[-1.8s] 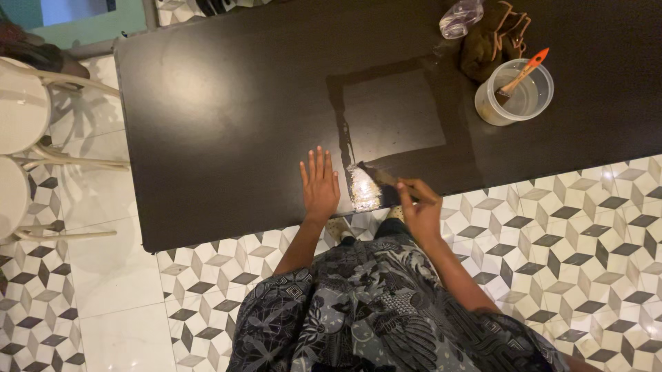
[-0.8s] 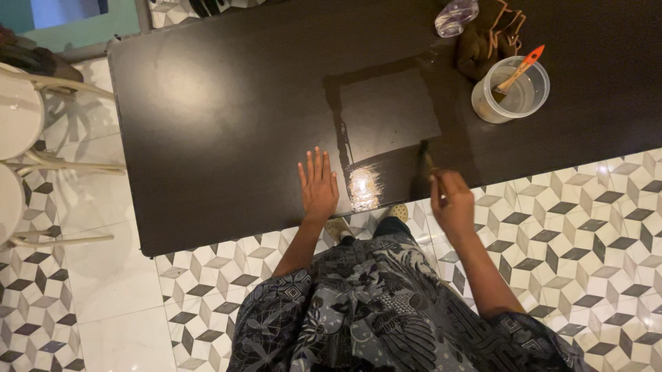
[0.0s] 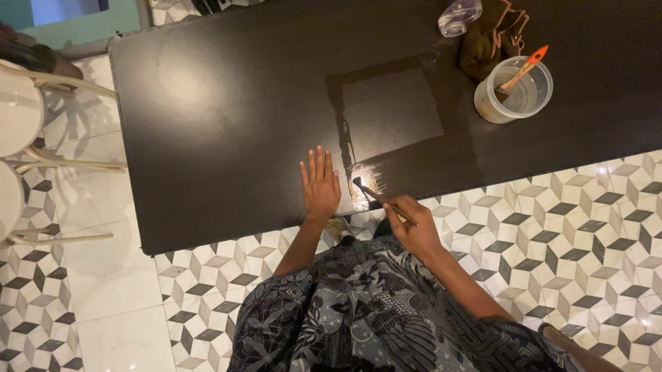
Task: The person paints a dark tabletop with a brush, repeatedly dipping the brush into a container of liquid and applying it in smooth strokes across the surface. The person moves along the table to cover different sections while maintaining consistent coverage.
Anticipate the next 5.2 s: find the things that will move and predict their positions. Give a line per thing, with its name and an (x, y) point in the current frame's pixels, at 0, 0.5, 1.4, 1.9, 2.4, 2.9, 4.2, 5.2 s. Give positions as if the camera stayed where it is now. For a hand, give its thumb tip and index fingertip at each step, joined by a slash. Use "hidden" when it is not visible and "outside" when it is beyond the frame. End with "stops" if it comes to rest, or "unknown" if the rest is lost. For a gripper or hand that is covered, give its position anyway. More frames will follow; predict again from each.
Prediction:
wooden-handled paintbrush with dark bristles: (380, 198) (373, 172) (455, 148) (382, 179) (432, 163) (465, 140) (419, 156) (391, 158)
right hand: (386, 207)/(385, 204) (380, 178)/(381, 176) (458, 155)/(460, 155) (388, 187)/(387, 183) (440, 162)/(438, 160) (471, 148)/(470, 143) (428, 158)/(426, 154) (396, 167)/(392, 165)

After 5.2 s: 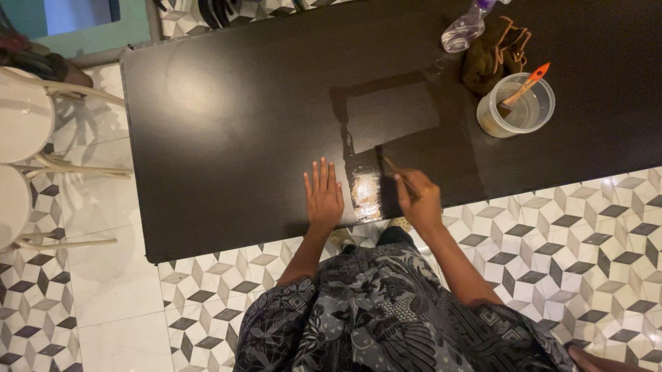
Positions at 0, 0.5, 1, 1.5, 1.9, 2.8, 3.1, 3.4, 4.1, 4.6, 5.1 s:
wooden-handled paintbrush with dark bristles: (393, 168) (395, 162) (466, 147) (421, 149) (374, 160) (462, 145) (452, 136) (413, 146) (395, 149) (462, 135) (410, 138)
right hand: (398, 178)/(393, 176) (404, 163)/(402, 159) (469, 146)/(470, 143) (425, 158)/(425, 154) (378, 168)/(376, 160) (463, 144)/(463, 140) (453, 140)/(454, 135) (414, 154)/(414, 147) (400, 151)/(399, 146) (465, 133)/(465, 130) (412, 145)/(412, 139)

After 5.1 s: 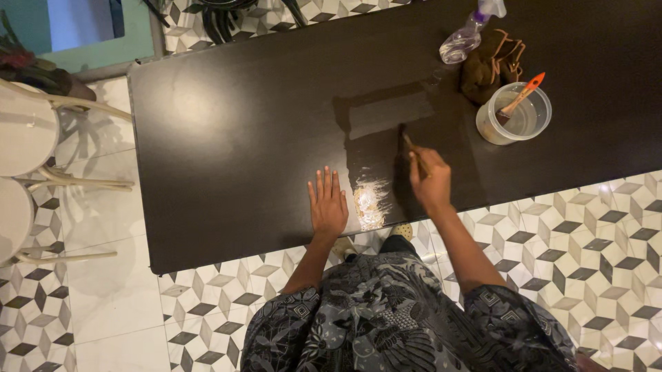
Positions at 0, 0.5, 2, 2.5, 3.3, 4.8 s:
wooden-handled paintbrush with dark bristles: (412, 148) (376, 153) (353, 142) (400, 134) (378, 127) (396, 118)
left hand: (343, 193)/(333, 172) (342, 192)/(332, 170) (315, 161)/(304, 142) stops
right hand: (414, 154)/(413, 148) (377, 154)/(375, 149) (356, 148)/(355, 142) (404, 132)/(402, 130) (382, 134)/(382, 129) (397, 125)/(397, 119)

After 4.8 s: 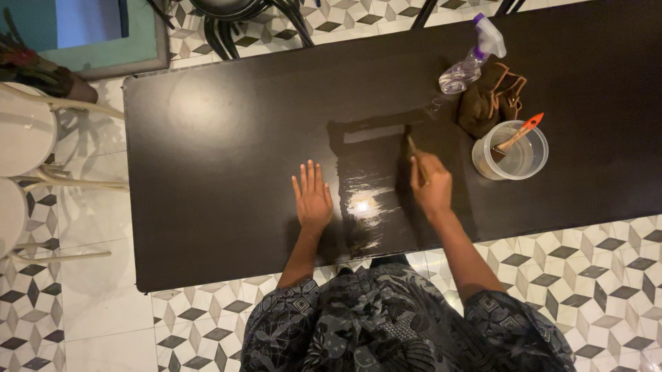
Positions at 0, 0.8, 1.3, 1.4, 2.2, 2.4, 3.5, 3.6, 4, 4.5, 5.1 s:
wooden-handled paintbrush with dark bristles: (415, 152) (398, 151) (456, 141) (444, 139) (366, 160) (400, 157) (373, 151) (390, 149) (458, 137) (395, 146) (429, 142)
right hand: (415, 159)/(416, 154) (402, 149)/(401, 146) (456, 142)/(457, 137) (445, 144)/(445, 139) (371, 163)/(371, 158) (406, 155)/(404, 153) (377, 154)/(376, 148) (395, 147)/(393, 144) (458, 137)/(460, 132) (396, 151)/(396, 145) (432, 142)/(432, 138)

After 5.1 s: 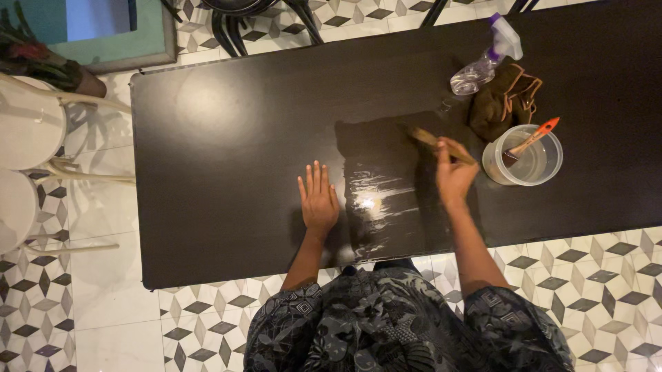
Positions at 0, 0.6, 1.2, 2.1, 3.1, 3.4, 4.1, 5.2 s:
wooden-handled paintbrush with dark bristles: (440, 145) (417, 149) (374, 142) (391, 206) (412, 269) (408, 239) (381, 153) (403, 260)
left hand: (331, 185)/(323, 166) (333, 186)/(324, 166) (341, 206)/(332, 187) (349, 219)/(338, 199) (346, 235)/(335, 216) (344, 236)/(333, 215) (345, 240)/(334, 221) (341, 237)/(329, 217)
right hand: (442, 144)/(442, 140) (418, 154)/(419, 149) (377, 149)/(376, 141) (391, 213)/(387, 203) (416, 276)/(409, 268) (413, 242)/(409, 234) (382, 157)/(379, 149) (407, 269)/(404, 259)

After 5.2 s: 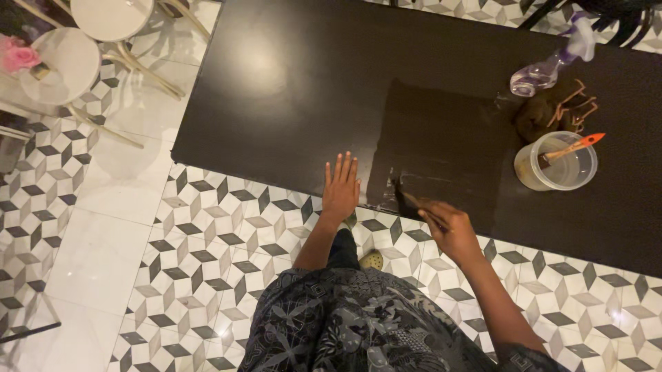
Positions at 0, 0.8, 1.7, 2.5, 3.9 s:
wooden-handled paintbrush with dark bristles: (419, 205) (423, 171) (422, 139) (413, 210) (423, 126)
right hand: (420, 214)/(420, 205) (429, 177)/(427, 169) (422, 145)/(422, 138) (415, 219)/(414, 210) (423, 134)/(422, 124)

